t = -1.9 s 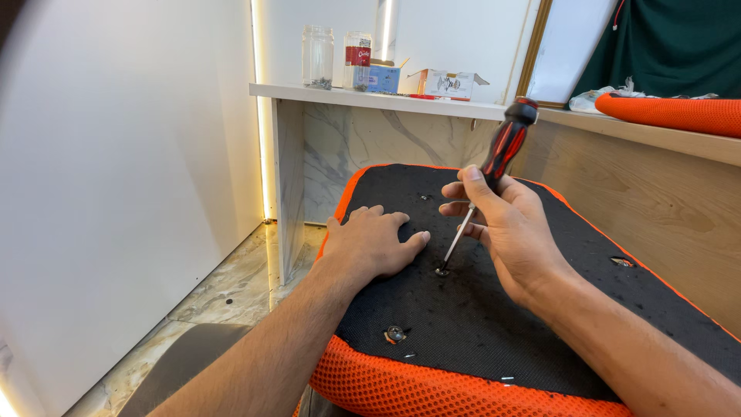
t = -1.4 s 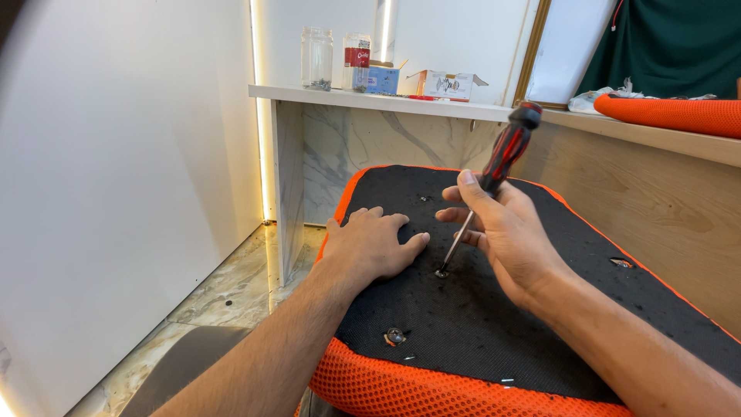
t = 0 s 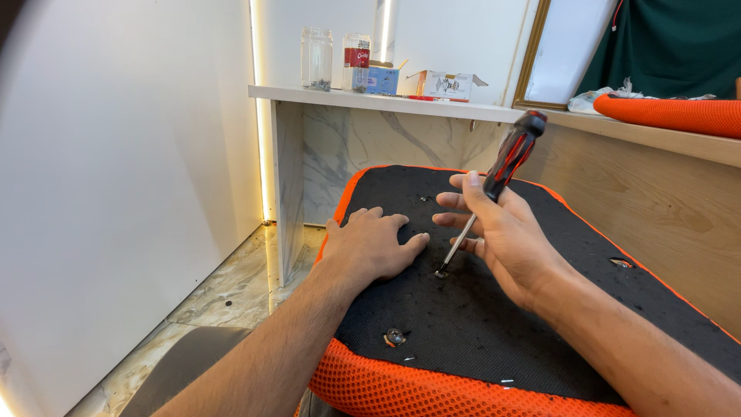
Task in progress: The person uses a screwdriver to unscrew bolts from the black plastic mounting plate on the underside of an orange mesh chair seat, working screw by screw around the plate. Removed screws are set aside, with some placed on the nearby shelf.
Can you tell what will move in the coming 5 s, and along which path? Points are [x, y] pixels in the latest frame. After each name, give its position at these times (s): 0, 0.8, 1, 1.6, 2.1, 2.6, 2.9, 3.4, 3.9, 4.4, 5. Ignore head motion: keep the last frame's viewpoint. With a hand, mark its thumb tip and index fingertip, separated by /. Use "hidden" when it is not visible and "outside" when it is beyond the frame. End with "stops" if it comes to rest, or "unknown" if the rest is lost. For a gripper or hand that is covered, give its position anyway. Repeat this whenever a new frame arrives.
red and black screwdriver: [494, 185] [485, 179] [494, 190] [468, 185] [488, 181] [496, 188] [505, 191] [630, 256] [627, 254] [678, 244] [722, 241]
orange mesh chair seat with black underside: [486, 286] [486, 285] [486, 286] [485, 286] [483, 287] [486, 288] [490, 287] [499, 282] [491, 271] [484, 274] [487, 276]
left hand: [424, 240]/[401, 221] [425, 240]/[402, 221] [425, 241]/[402, 222] [423, 242]/[400, 223] [424, 244]/[401, 224] [434, 288]/[451, 263] [448, 281]/[444, 269] [422, 257]/[355, 222] [397, 237]/[351, 210] [588, 342]/[561, 311] [642, 378]/[664, 352]
right hand: [476, 176]/[455, 184] [474, 171]/[461, 185] [488, 173]/[464, 184] [473, 179]/[444, 179] [475, 177]/[444, 178] [485, 181]/[466, 180] [492, 182]/[475, 185] [612, 243]/[611, 266] [604, 238]/[597, 262] [686, 219]/[654, 228] [740, 200]/[694, 209]

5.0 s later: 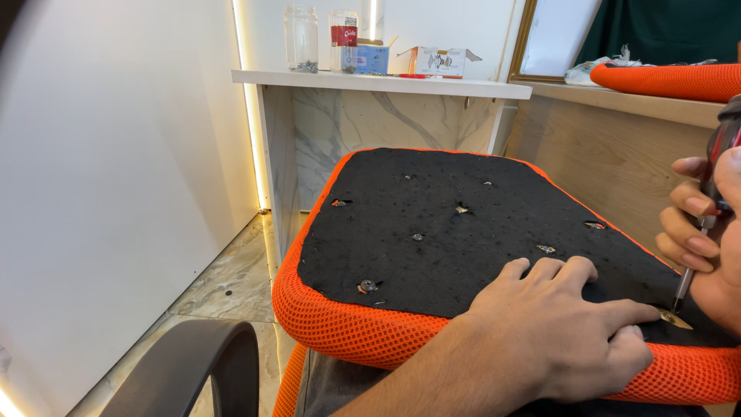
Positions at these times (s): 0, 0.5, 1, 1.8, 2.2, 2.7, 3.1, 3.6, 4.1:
red and black screwdriver: [711, 203] [712, 202] [705, 194] [698, 189] [723, 194] [723, 201] [685, 191] [679, 188] [671, 190]
left hand: [626, 341]/[650, 315] [624, 340]/[654, 313] [628, 338]/[647, 309] [626, 345]/[648, 314] [624, 341]/[650, 316] [623, 339]/[641, 311] [682, 338]/[647, 307] [658, 315]/[627, 297] [649, 316]/[618, 298]
right hand: [730, 159]/[683, 171] [733, 148]/[688, 168] outside/[694, 164] outside/[688, 168] [712, 162]/[726, 176] [725, 151]/[728, 184] [714, 148]/[664, 153] [729, 133]/[687, 139] [727, 141]/[644, 162]

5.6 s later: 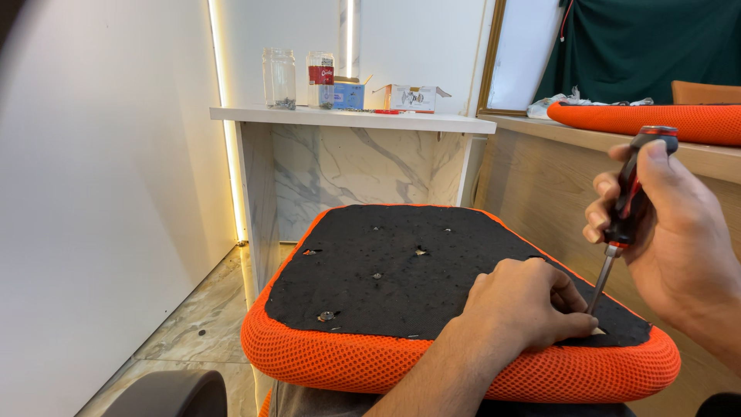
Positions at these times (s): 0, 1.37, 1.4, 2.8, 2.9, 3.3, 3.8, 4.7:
red and black screwdriver: [625, 219] [590, 228] [591, 229] [602, 227] [600, 227] [604, 227] [599, 227] [595, 227]
left hand: [590, 334]/[571, 320] [584, 337]/[560, 328] [583, 337]/[559, 328] [608, 394]/[557, 335] [611, 394]/[565, 338] [609, 388]/[567, 335] [599, 381]/[558, 337] [595, 371]/[555, 333]
right hand: [658, 148]/[617, 157] [634, 195]/[571, 211] [632, 200]/[571, 215] [645, 191]/[589, 204] [643, 188]/[583, 204] [650, 193]/[592, 209] [638, 191]/[586, 205] [638, 188]/[583, 206]

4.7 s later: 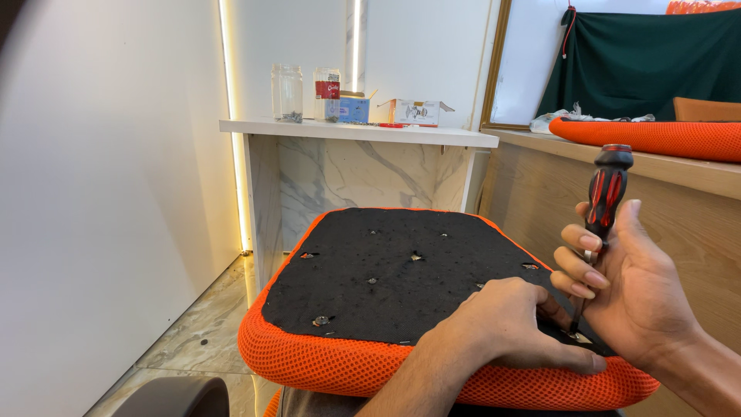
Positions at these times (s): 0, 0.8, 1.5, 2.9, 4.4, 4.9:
red and black screwdriver: [595, 236] [598, 235] [593, 232] [584, 235] [562, 233] [565, 232]
left hand: [594, 377]/[557, 341] [554, 337]/[560, 329] [572, 338]/[550, 322] [540, 336]/[524, 313] stops
right hand: [636, 199]/[583, 216] [636, 205]/[587, 217] [631, 203]/[583, 214] [616, 204]/[568, 221] [595, 218]/[553, 237] [592, 208]/[539, 226]

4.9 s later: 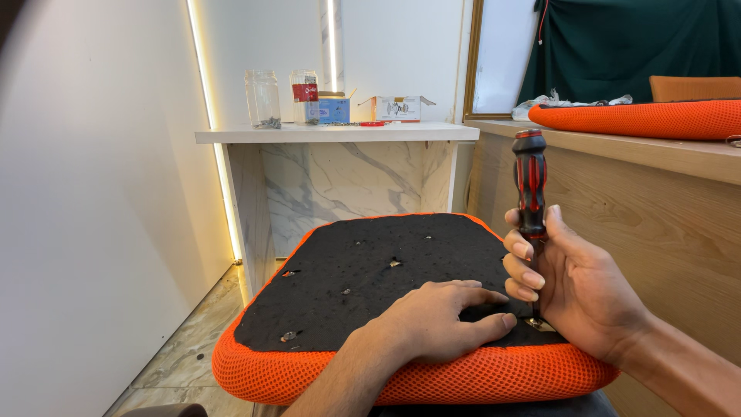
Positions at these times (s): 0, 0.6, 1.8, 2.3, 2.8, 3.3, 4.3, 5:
right hand: [556, 198]/[508, 219] [562, 211]/[519, 227] [564, 202]/[526, 224] [566, 203]/[518, 223] [551, 209]/[519, 216] [563, 207]/[522, 224] [558, 199]/[516, 214] [566, 205]/[524, 222]

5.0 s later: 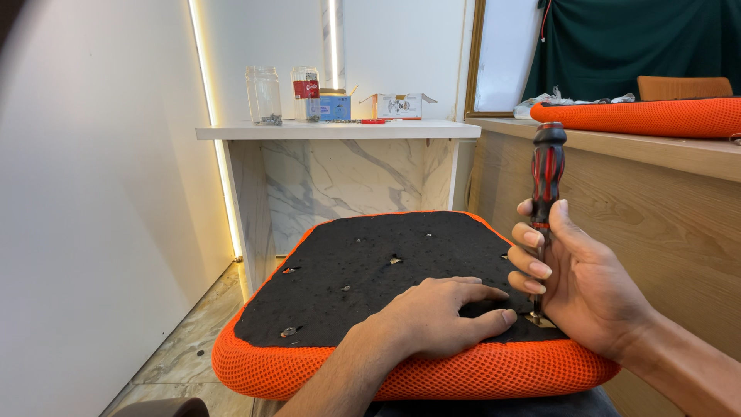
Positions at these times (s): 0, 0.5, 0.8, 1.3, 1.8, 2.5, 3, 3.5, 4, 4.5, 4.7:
right hand: [568, 202]/[526, 219] [571, 192]/[521, 214] [571, 199]/[517, 216] [557, 197]/[513, 213] [572, 194]/[521, 216] [562, 200]/[519, 219] [574, 200]/[522, 220] [569, 199]/[527, 226] [561, 203]/[531, 226] [566, 198]/[524, 216] [560, 209]/[537, 240]

